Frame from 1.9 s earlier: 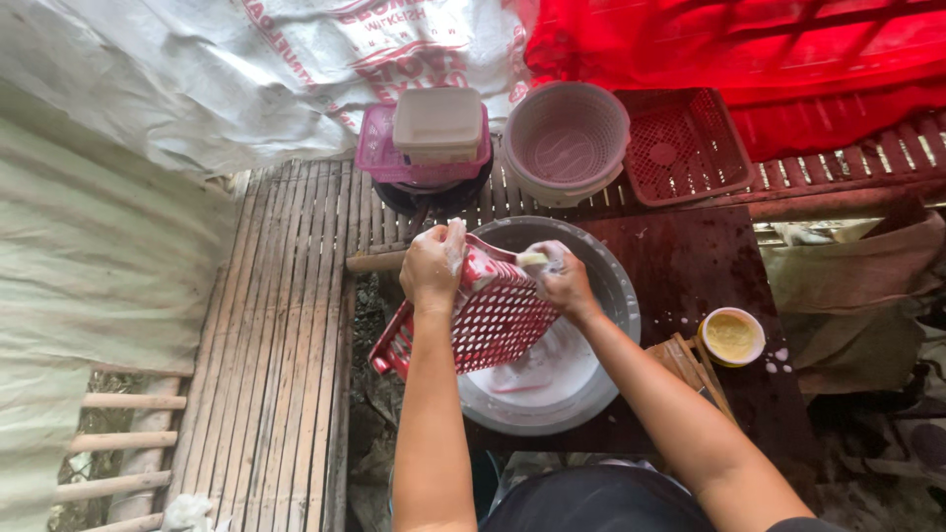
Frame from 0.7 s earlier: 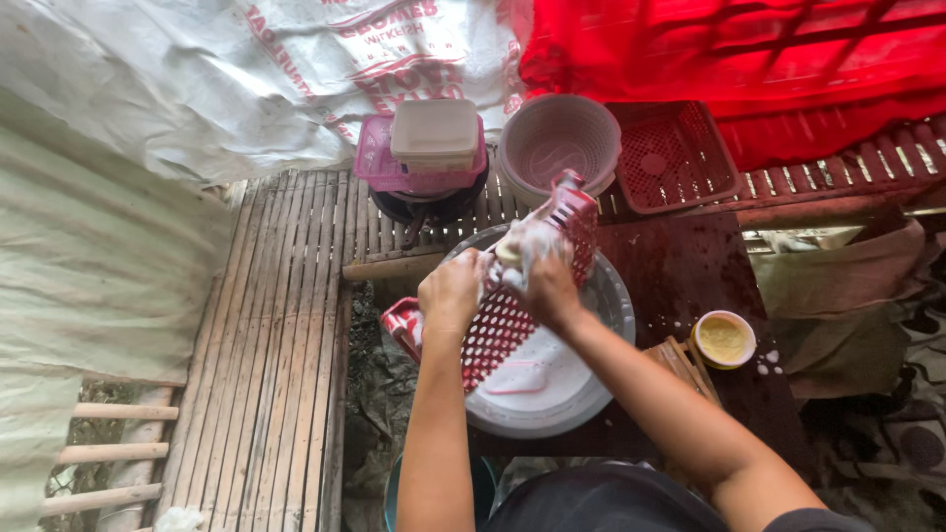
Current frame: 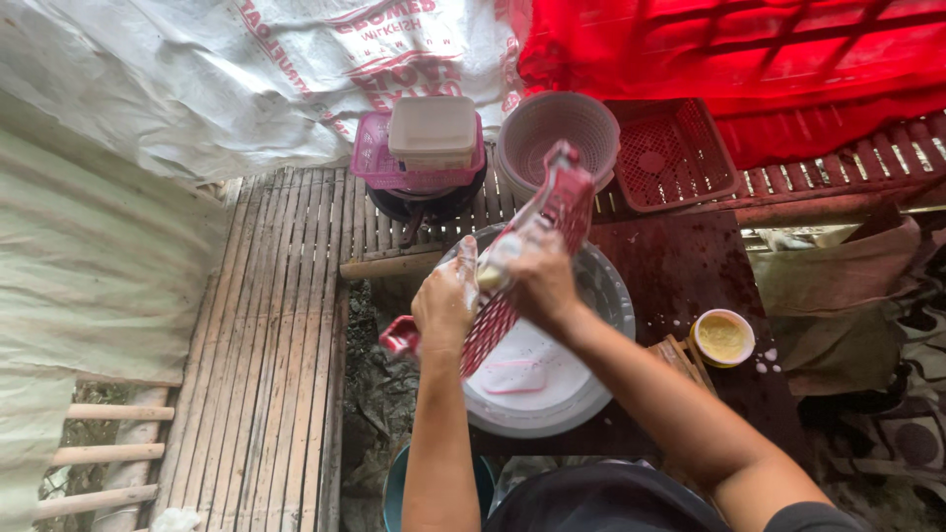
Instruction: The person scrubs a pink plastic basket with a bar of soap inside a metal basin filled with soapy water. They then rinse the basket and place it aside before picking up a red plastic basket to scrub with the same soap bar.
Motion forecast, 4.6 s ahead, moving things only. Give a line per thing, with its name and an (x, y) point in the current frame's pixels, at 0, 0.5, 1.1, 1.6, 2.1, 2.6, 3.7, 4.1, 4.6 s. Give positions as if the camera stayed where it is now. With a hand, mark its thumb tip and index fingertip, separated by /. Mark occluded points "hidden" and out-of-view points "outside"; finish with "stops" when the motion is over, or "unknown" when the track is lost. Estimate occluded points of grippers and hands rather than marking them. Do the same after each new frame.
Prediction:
red perforated plastic basket: (500, 273) (522, 214) (519, 255) (544, 270) (519, 263) (505, 264) (508, 286) (489, 290) (484, 291)
round yellow soapy sponge: (495, 272) (499, 251) (522, 187) (521, 175) (522, 210) (519, 220) (547, 201) (483, 241) (515, 218)
left hand: (469, 240)/(476, 272) (456, 252)/(486, 251) (496, 264)/(488, 260) (499, 261)/(514, 260) (499, 238)/(500, 237) (441, 236)/(469, 250) (496, 239)/(485, 254) (461, 226)/(463, 234) (470, 231)/(462, 251)
right hand: (490, 267)/(493, 255) (500, 293)/(485, 266) (515, 200)/(513, 180) (514, 200)/(507, 192) (529, 219)/(518, 198) (511, 232)/(509, 215) (536, 193)/(540, 197) (490, 269)/(488, 250) (514, 233)/(517, 219)

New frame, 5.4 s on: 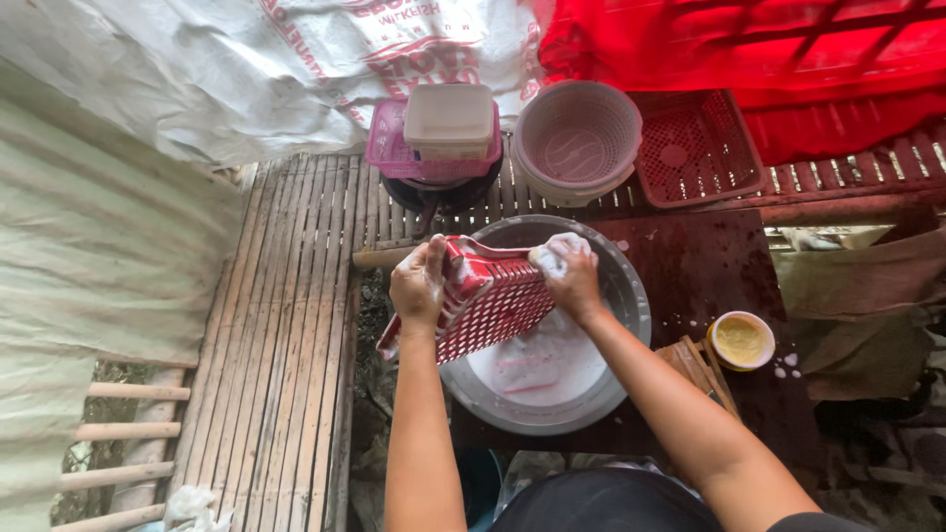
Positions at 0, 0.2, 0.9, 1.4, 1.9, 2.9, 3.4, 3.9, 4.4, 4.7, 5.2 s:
red perforated plastic basket: (476, 300) (479, 303) (474, 297) (493, 315) (514, 316) (512, 314) (489, 312) (492, 306) stops
round yellow soapy sponge: (544, 259) (511, 259) (586, 290) (547, 280) (471, 280) (509, 266) (590, 289) (543, 288) (501, 285) (498, 284) (493, 277)
left hand: (440, 236)/(445, 246) (441, 235)/(445, 244) (399, 229)/(408, 243) (442, 257)/(412, 262) (460, 251)/(431, 256) (468, 278)/(441, 274) (454, 275)/(419, 270) (452, 269)/(409, 267) stops
right hand: (535, 259)/(541, 248) (506, 272)/(499, 264) (581, 291)/(583, 283) (541, 286)/(537, 274) (473, 289)/(477, 260) (507, 276)/(497, 262) (581, 303)/(578, 285) (543, 298)/(541, 279) (502, 295)/(497, 279) (490, 296)/(492, 274) (479, 290)/(479, 277)

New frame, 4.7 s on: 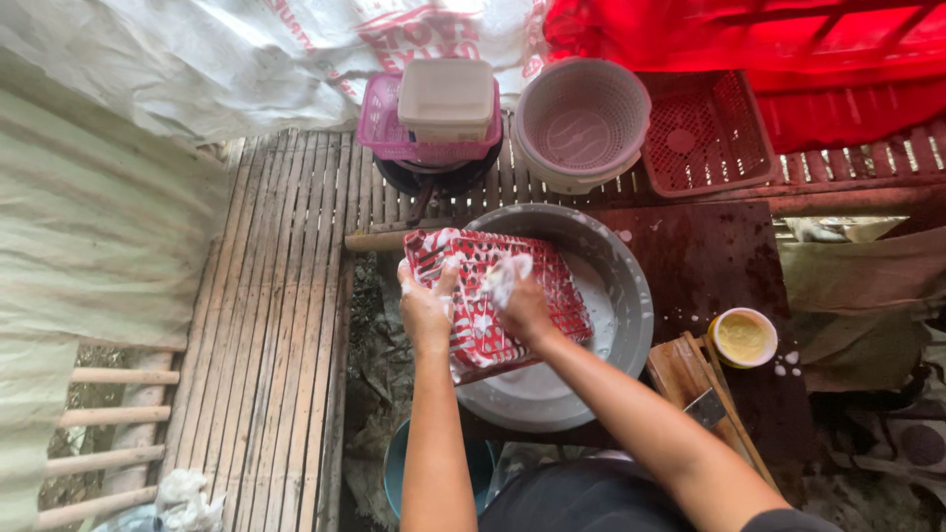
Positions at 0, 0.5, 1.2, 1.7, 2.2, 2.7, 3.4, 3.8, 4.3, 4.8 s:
round yellow soapy sponge: (503, 276) (498, 270) (596, 302) (502, 277) (486, 280) (491, 248) (529, 257) (580, 296) (511, 283) (577, 286)
left hand: (457, 263)/(404, 260) (459, 261)/(406, 260) (455, 265)/(405, 262) (450, 268)/(405, 265) (448, 268)/(401, 266) (452, 269)/(404, 264) (442, 275)/(418, 272) (443, 277)/(411, 272) (451, 262)/(400, 258) (460, 256)/(412, 247)
right hand: (494, 289)/(496, 266) (483, 284)/(483, 270) (581, 308)/(582, 298) (504, 299)/(505, 282) (497, 300)/(493, 274) (507, 261)/(503, 251) (539, 274)/(531, 256) (565, 315)/(567, 286) (507, 309)/(514, 282) (572, 309)/(571, 306)

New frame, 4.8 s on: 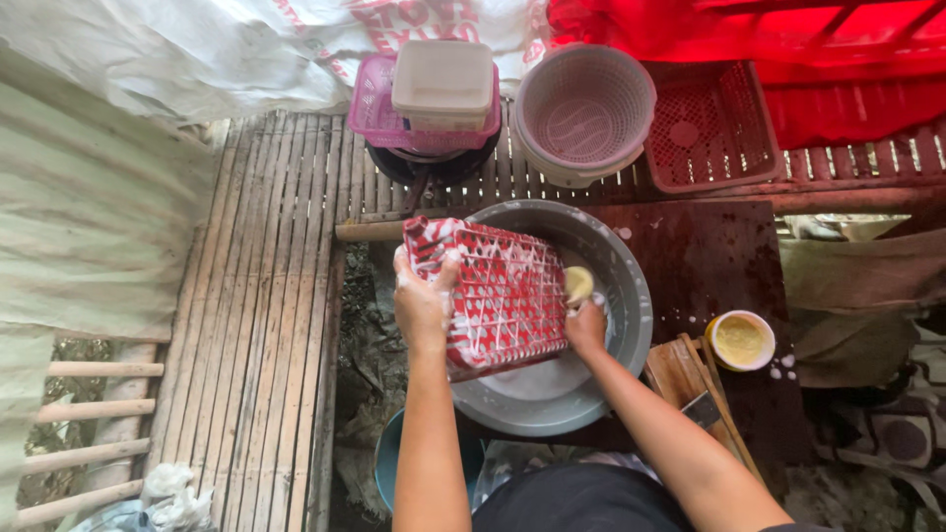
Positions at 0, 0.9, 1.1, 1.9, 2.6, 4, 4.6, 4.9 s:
red perforated plastic basket: (492, 296) (503, 289) (503, 293) (489, 299) (497, 302) (517, 301) stops
round yellow soapy sponge: (576, 284) (483, 325) (532, 313) (560, 299) (612, 263) (483, 305) (488, 252) (477, 298)
left hand: (460, 256)/(410, 245) (465, 250)/(409, 243) (466, 251)/(414, 243) (447, 258)/(399, 253) (496, 275)/(473, 284) (475, 275)/(441, 241) (473, 289)/(440, 252) (466, 289)/(437, 253)
right hand: (571, 308)/(570, 304) (471, 340)/(476, 318) (521, 326)/(520, 308) (554, 305)/(548, 296) (621, 265)/(626, 250) (462, 321)/(455, 291) (458, 261)/(460, 244) (453, 312)/(447, 298)

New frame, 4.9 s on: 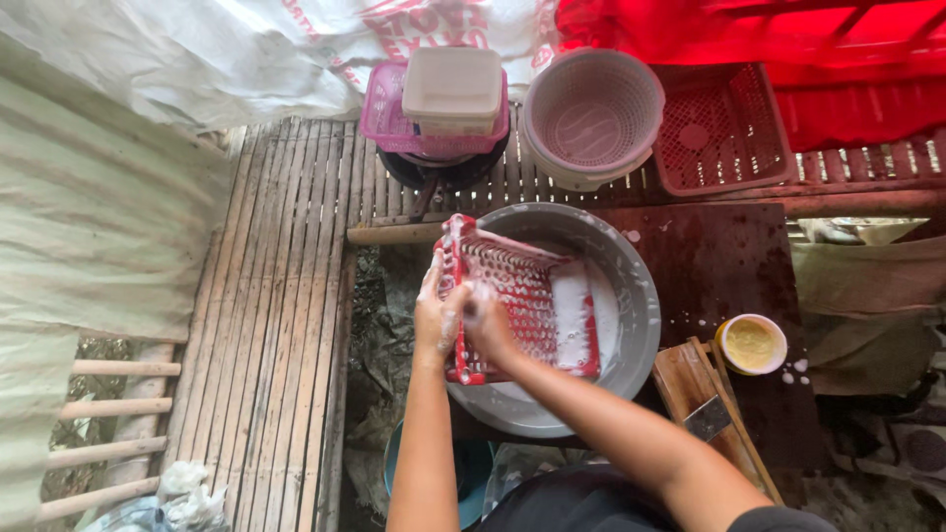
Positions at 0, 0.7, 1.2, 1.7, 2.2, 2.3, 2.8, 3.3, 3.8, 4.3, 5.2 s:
round yellow soapy sponge: (479, 297) (465, 328) (486, 294) (538, 269) (573, 290) (571, 287) (572, 283) (573, 279) (544, 349) (530, 305) (509, 188)
left hand: (468, 288)/(440, 252) (454, 287)/(438, 256) (473, 277)/(456, 247) (494, 286)/(471, 248) (493, 286)/(468, 247) (496, 285)/(470, 244) (498, 283)/(475, 245) (497, 286)/(473, 245) (492, 273)/(463, 239) (494, 282)/(468, 244) (503, 269)/(486, 242)
right hand: (456, 311)/(450, 297) (451, 350)/(443, 341) (468, 300)/(457, 294) (523, 259)/(528, 262) (561, 304)/(556, 280) (567, 304)/(557, 280) (474, 261)/(476, 238) (566, 283)/(554, 271) (534, 359)/(535, 348) (529, 314)/(527, 300) (502, 174)/(500, 182)

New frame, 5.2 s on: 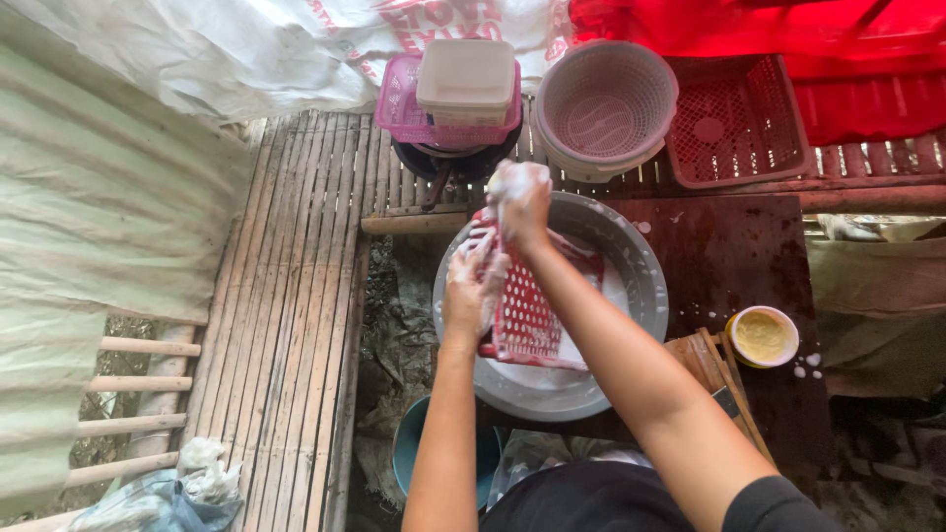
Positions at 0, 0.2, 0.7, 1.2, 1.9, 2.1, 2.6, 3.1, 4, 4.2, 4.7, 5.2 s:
red perforated plastic basket: (529, 296) (530, 302) (518, 312) (522, 304) (546, 244) (533, 248) (530, 277) (532, 293) (546, 288) (535, 281) (507, 279) (495, 282)
round yellow soapy sponge: (511, 182) (518, 188) (534, 227) (621, 190) (597, 157) (538, 200) (497, 228) (522, 214) (575, 198) (561, 205) (583, 252) (568, 316)
left hand: (505, 261)/(489, 235) (516, 272)/(474, 229) (479, 279)/(466, 240) (435, 309)/(427, 275) (467, 322)/(452, 294) (490, 280)/(458, 247) (499, 243)/(481, 215) (497, 256)/(480, 238) (510, 307)/(480, 243) (503, 293)/(479, 231) (472, 303)/(429, 243) (482, 274)/(423, 249)
right hand: (504, 168)/(502, 176) (516, 167)/(514, 182) (523, 225)/(530, 210) (654, 164)/(647, 162) (605, 132)/(607, 125) (535, 184)/(541, 175) (480, 230)/(481, 221) (514, 196)/(516, 183) (602, 134)/(589, 167) (599, 141)/(582, 175) (598, 225)/(599, 208) (580, 318)/(576, 307)

